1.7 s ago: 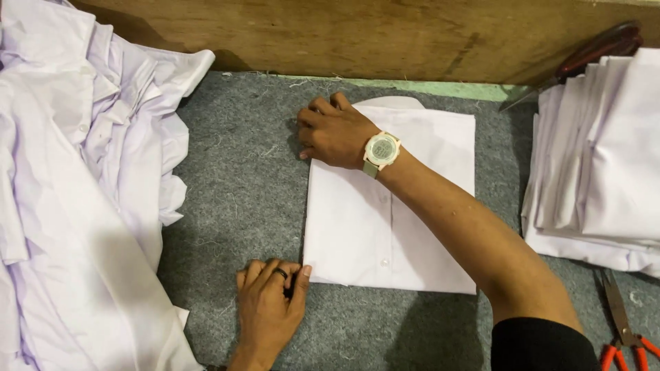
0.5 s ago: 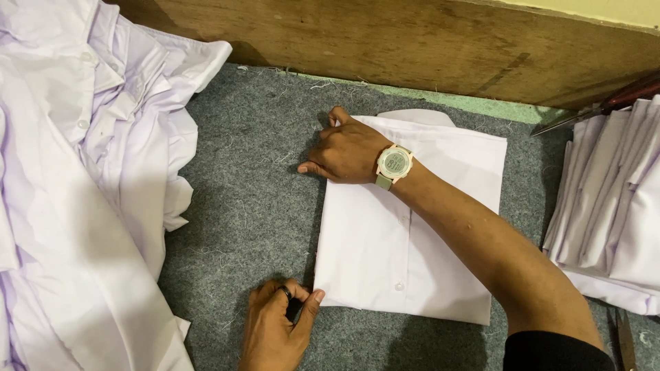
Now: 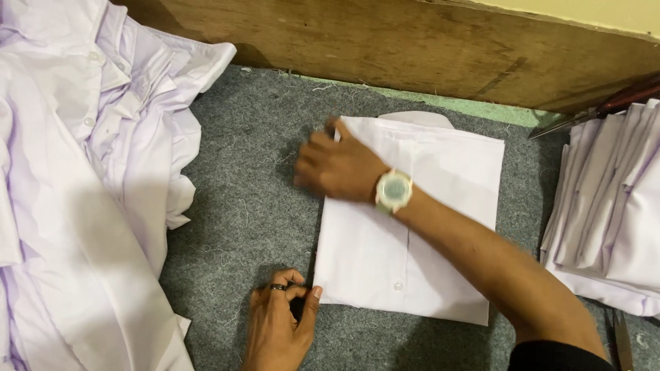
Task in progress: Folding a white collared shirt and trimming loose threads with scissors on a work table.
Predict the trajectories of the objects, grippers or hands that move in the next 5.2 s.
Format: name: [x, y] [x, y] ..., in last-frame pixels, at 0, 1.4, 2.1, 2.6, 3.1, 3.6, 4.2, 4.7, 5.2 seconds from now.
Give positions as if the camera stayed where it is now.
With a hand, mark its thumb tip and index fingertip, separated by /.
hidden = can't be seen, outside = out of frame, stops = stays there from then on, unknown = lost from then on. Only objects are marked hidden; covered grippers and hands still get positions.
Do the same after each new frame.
left hand: [319, 288]/[303, 287] [318, 292]/[299, 286] [353, 289]/[348, 273] [501, 264]/[510, 219] [511, 181]/[510, 139] [514, 159]/[504, 116] [517, 260]/[521, 209] [532, 176]/[518, 129] [549, 163]/[546, 133]
right hand: [292, 183]/[308, 173] [288, 128]/[306, 104] [444, 283]/[449, 265] [428, 338]/[463, 292] [426, 342]/[463, 295] [425, 347]/[467, 305] [425, 352]/[466, 312] stops

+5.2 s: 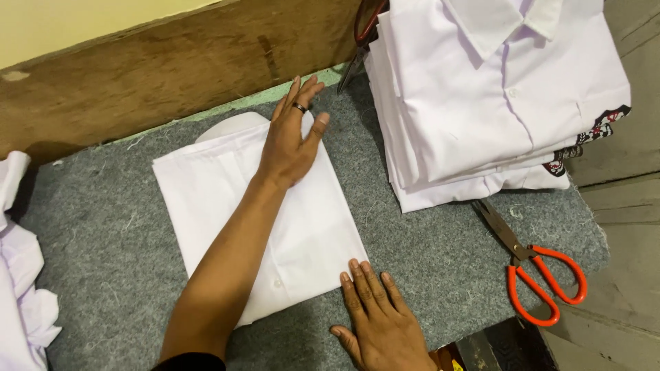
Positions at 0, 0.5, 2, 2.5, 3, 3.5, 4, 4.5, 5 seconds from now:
left hand: [325, 113]/[323, 86] [299, 125]/[305, 102] [214, 154]/[222, 139] [220, 139]/[228, 138] [226, 137]/[219, 142] [197, 136]/[205, 140] [196, 140]/[201, 137] [167, 125]/[173, 118] [220, 158]/[227, 137]
right hand: [330, 329]/[342, 274] [308, 341]/[299, 292] [257, 134]/[253, 123] [260, 127]/[260, 125] [265, 129]/[268, 125] [255, 115]/[262, 115] [264, 116]/[268, 115] [238, 128]/[229, 114] [281, 188]/[270, 176]

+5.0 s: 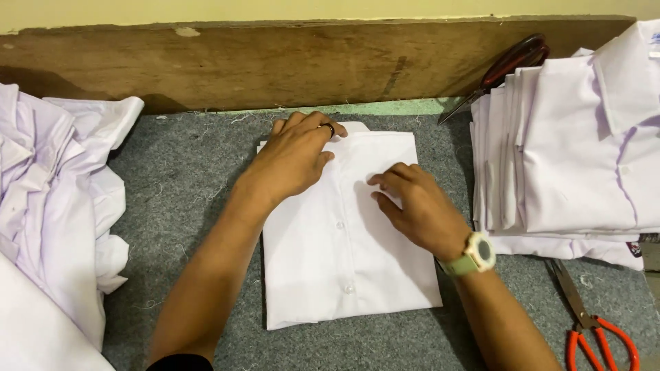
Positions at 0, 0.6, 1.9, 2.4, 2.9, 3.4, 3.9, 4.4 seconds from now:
left hand: [328, 156]/[337, 138] [318, 135]/[327, 111] [291, 106]/[315, 74] [328, 155]/[328, 141] [325, 156]/[331, 150] [330, 154]/[336, 148] [307, 106]/[326, 92] [328, 151]/[336, 146]
right hand: [376, 200]/[368, 185] [352, 187]/[354, 183] [422, 116]/[419, 105] [421, 117]/[418, 107] stops

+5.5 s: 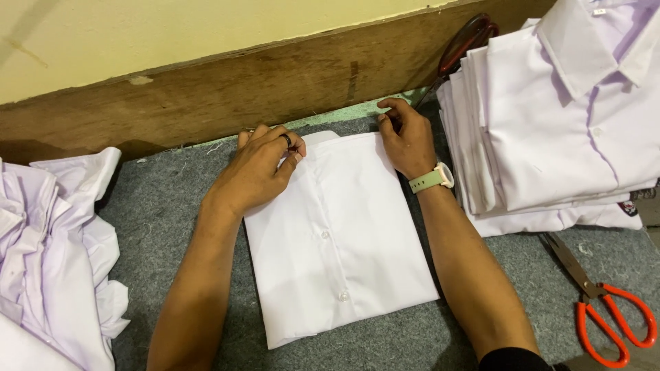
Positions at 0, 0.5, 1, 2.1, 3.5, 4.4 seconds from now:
scissors with bright red handles: [594, 293] [594, 293] [593, 293] [375, 195] [361, 181] [421, 158]
left hand: [296, 158]/[301, 159] [296, 160]/[307, 159] [303, 160]/[301, 164] [302, 157]/[302, 155] [302, 158]/[301, 162] [256, 135]/[262, 124]
right hand: [384, 117]/[379, 106] [518, 261]/[514, 235] [593, 318]/[605, 287] [388, 220]/[384, 186] [371, 201]/[368, 169] [420, 177]/[431, 147]

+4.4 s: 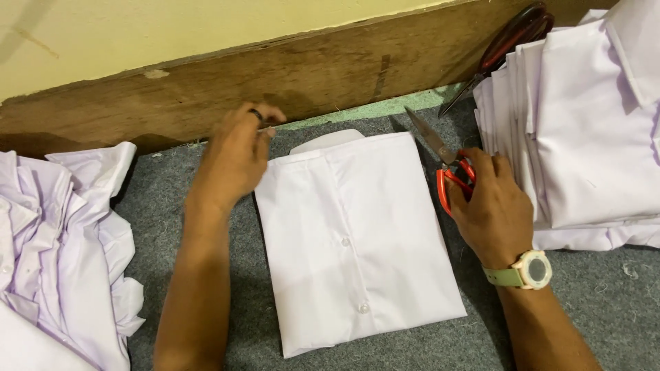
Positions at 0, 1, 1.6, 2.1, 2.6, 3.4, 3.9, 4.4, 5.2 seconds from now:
left hand: [275, 135]/[282, 123] [316, 163]/[314, 151] [311, 169]/[313, 157] [314, 168]/[315, 157] [319, 164]/[318, 156] [301, 171]/[302, 155] [263, 175]/[266, 164] [270, 156]/[267, 143] [354, 186]/[358, 152]
right hand: [450, 184]/[464, 152] [435, 178]/[445, 164] [338, 159]/[334, 152] [338, 158]/[337, 155] [334, 156]/[333, 152] [333, 154]/[329, 152] [331, 151]/[329, 148] [333, 150]/[330, 152] [318, 366]/[311, 304]

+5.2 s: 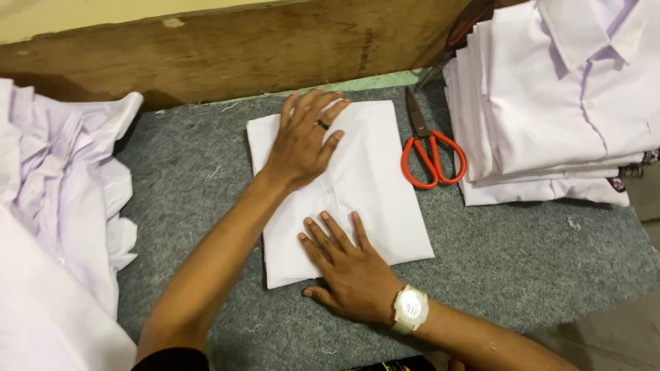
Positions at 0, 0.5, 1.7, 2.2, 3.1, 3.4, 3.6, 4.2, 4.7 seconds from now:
folded white collared shirt: [336, 189] [336, 189] [247, 220] [240, 287] [278, 88] [295, 60] [324, 178] [332, 225] [334, 229]
left hand: [339, 132]/[344, 102] [244, 230]/[234, 189] [238, 271]/[239, 277] [177, 320]/[178, 313] [164, 48]/[164, 32] [155, 122]/[150, 89] [224, 260]/[240, 244] [232, 266]/[242, 246] [249, 157]/[249, 157]
right hand: [301, 295]/[297, 238] [272, 311]/[269, 252] [216, 147]/[166, 113] [129, 228]/[111, 226] [351, 11]/[348, 13] [424, 39]/[409, 21] [426, 201]/[418, 173] [439, 226]/[426, 215] [383, 133]/[386, 134]

